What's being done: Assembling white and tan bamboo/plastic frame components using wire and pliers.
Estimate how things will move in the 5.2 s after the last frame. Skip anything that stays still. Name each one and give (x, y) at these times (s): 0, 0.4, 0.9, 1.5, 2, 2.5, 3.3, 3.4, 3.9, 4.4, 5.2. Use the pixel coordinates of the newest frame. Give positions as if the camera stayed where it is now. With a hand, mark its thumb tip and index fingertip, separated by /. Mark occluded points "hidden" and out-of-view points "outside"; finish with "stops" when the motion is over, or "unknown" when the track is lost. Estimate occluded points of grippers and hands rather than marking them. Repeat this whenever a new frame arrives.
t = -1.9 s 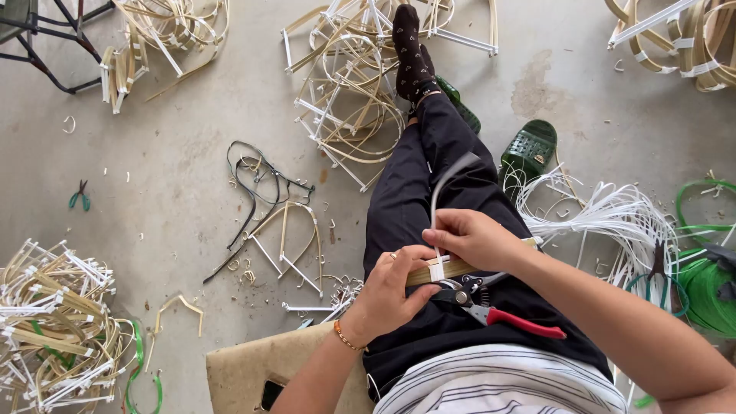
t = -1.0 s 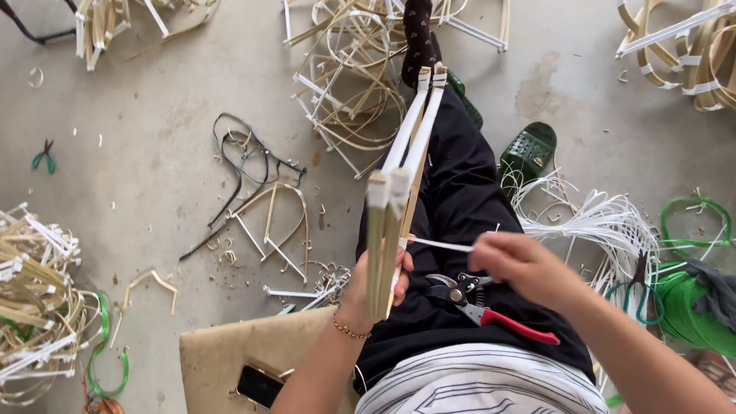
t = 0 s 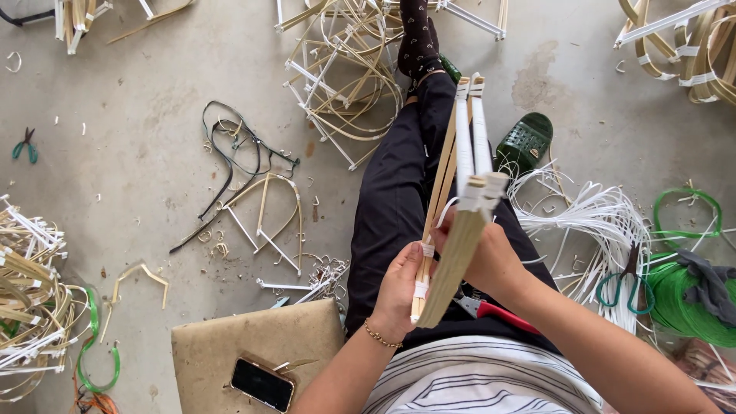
U-shaped bamboo frame with white crossbars: (458, 207) (453, 205) (420, 202) (429, 204) (453, 225) (401, 202) (429, 217) (430, 216) (434, 213) (432, 220) (424, 231)
white plastic binding strip: (446, 209) (440, 218) (454, 215) (460, 216) (503, 230) (482, 224) (473, 213) (475, 212) (471, 206) (465, 217) (480, 251)
left hand: (415, 244)/(437, 252) (415, 243)/(437, 248) (417, 250)/(433, 247) (421, 252)/(433, 256) (419, 240)/(433, 244) (418, 237)/(433, 251) (429, 234)/(445, 251) (429, 234)/(442, 250) (424, 238)/(446, 248) (423, 240)/(445, 253) (419, 248)/(442, 255)
right hand: (434, 238)/(443, 224) (429, 251)/(434, 239) (433, 246)/(435, 239) (439, 244)/(440, 233) (489, 252)/(469, 243) (461, 239)/(452, 227) (450, 243)/(458, 236) (450, 243)/(456, 236) (447, 239)/(451, 237) (449, 242)/(446, 243) (452, 240)/(450, 257)

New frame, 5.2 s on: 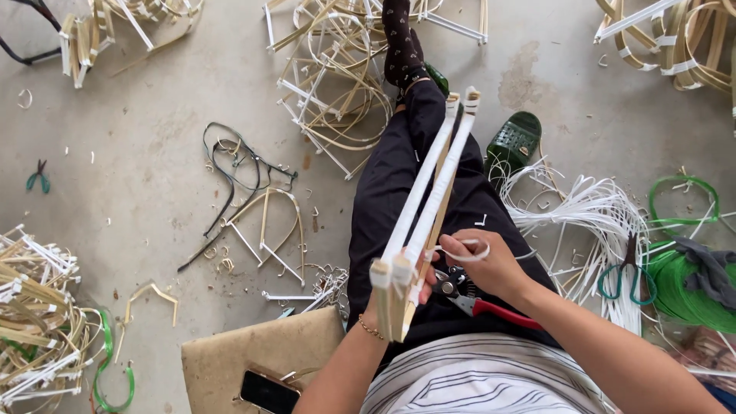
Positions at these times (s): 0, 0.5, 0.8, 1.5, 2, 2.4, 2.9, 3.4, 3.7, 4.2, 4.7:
U-shaped bamboo frame with white crossbars: (416, 236) (423, 214) (470, 212) (399, 202) (350, 197) (330, 187) (366, 182) (387, 201) (386, 207) (431, 191) (474, 220)
white plastic binding strip: (471, 253) (460, 239) (467, 231) (433, 288) (444, 278) (410, 286) (460, 293) (488, 299) (482, 293) (522, 223) hidden
teal-handled scissors: (628, 274) (628, 274) (628, 274) (628, 274) (628, 274) (658, 271) (660, 292) (539, 278) (515, 271) (577, 233) (570, 238)
left hand: (412, 253)/(436, 259) (415, 246)/(425, 254) (423, 242)/(435, 252) (414, 237)/(425, 248) (411, 235)/(419, 238) (394, 231)/(407, 236) (436, 233)/(447, 223) (468, 239)/(479, 238) (464, 243)/(475, 245) (436, 237)/(447, 231) (417, 243)/(409, 225)
right hand: (444, 244)/(443, 260) (439, 281)/(440, 275) (442, 275)/(437, 255) (463, 344)/(460, 347) (456, 352)/(450, 350) (626, 278)/(662, 263) (655, 302)/(671, 292) (518, 290)/(529, 261) (498, 280)/(509, 251) (593, 253)/(604, 220) (545, 219)/(530, 195)

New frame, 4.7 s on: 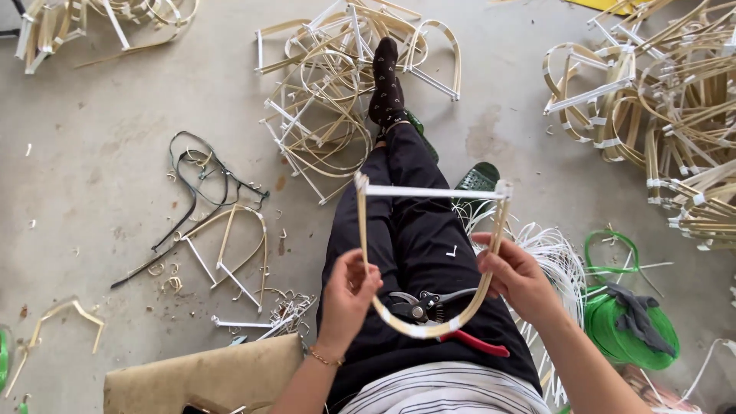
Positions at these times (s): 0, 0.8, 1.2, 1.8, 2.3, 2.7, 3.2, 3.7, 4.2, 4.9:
U-shaped bamboo frame with white crossbars: (430, 255) (420, 293) (419, 298) (322, 354) (317, 353) (320, 352) (325, 348) (327, 340) (323, 337) (322, 336)
left hand: (377, 276)/(368, 258) (354, 251)/(356, 241) (354, 253)/(357, 243) (357, 298)/(372, 289) (369, 311)/(370, 304) (386, 342)/(385, 330) (390, 309)/(390, 298) (398, 300)/(397, 290) (379, 283)/(380, 273) (381, 289)/(381, 281)
right hand: (490, 257)/(476, 236) (479, 330)/(472, 304) (475, 332)/(467, 305) (414, 311)/(402, 277) (396, 329)/(382, 311) (400, 340)/(386, 323) (403, 298)/(401, 296) (384, 272)/(390, 261) (404, 294)/(398, 292) (387, 285)/(389, 294)

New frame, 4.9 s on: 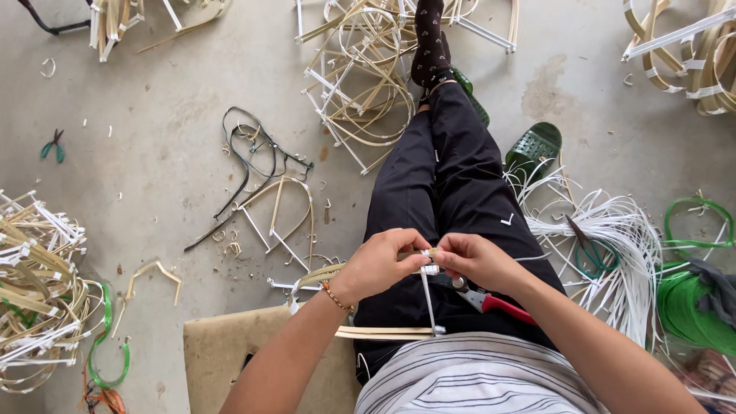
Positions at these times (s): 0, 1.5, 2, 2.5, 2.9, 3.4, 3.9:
left hand: (427, 258)/(427, 250) (423, 265)/(428, 259) (435, 269)/(437, 262) (437, 268)/(427, 262) (427, 269)/(431, 259) (422, 268)/(433, 257) (421, 265)/(436, 250)
right hand: (437, 254)/(439, 263) (454, 287)/(443, 276) (449, 271)/(444, 259) (451, 260)/(436, 251) (443, 252)/(436, 248) (444, 260)/(434, 247) (430, 269)/(424, 265)

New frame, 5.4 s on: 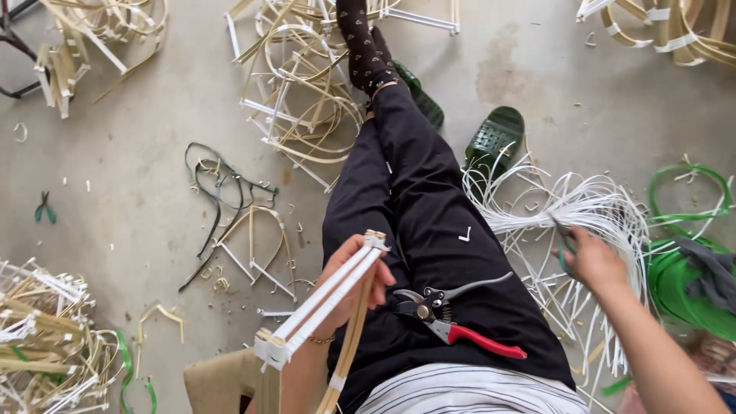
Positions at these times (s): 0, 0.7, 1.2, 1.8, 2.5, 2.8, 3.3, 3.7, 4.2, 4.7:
U-shaped bamboo frame with white crossbars: (322, 334) (338, 398) (342, 412) (345, 390) (413, 242) (412, 260) (297, 70) hidden hidden hidden
teal-handled scissors: (566, 241) (513, 351) (502, 368) (512, 353) (575, 258) (593, 231) stops
left hand: (370, 254)/(380, 252) (411, 332)/(432, 356) (409, 352)/(436, 370) (413, 330)/(430, 355) (342, 211)/(346, 207) (320, 213)/(339, 195) (262, 150)/(272, 149) (392, 193)/(373, 170) unknown
right hand: (557, 252)/(573, 231) (518, 359)/(486, 356) (514, 384)/(486, 379) (522, 359)/(512, 368) (504, 226)/(479, 214) (477, 241)/(457, 249) (501, 220)/(494, 203) (487, 234)/(489, 224) outside outside

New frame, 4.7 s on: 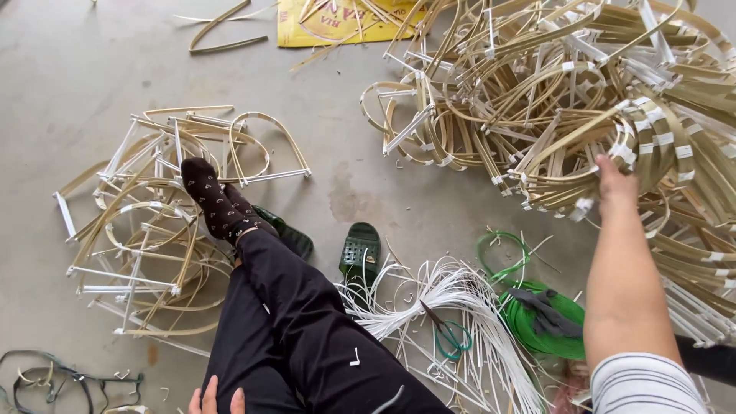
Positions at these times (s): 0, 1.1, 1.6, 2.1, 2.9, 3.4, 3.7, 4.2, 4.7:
bunch of bamboo frames: (604, 149) (403, 203) (365, 247) stops
U-shaped bamboo frame with white crossbars: hidden hidden (359, 220) (307, 399) (250, 400) outside outside outside outside
left hand: (238, 387)/(215, 379) (243, 388)/(217, 374) (244, 385)/(220, 373) outside outside outside outside outside outside
right hand: (594, 156)/(621, 169) (391, 222)/(394, 193) (399, 260)/(398, 252) (392, 366)/(377, 354) outside/(337, 395) outside outside outside/(373, 397) outside/(353, 377)

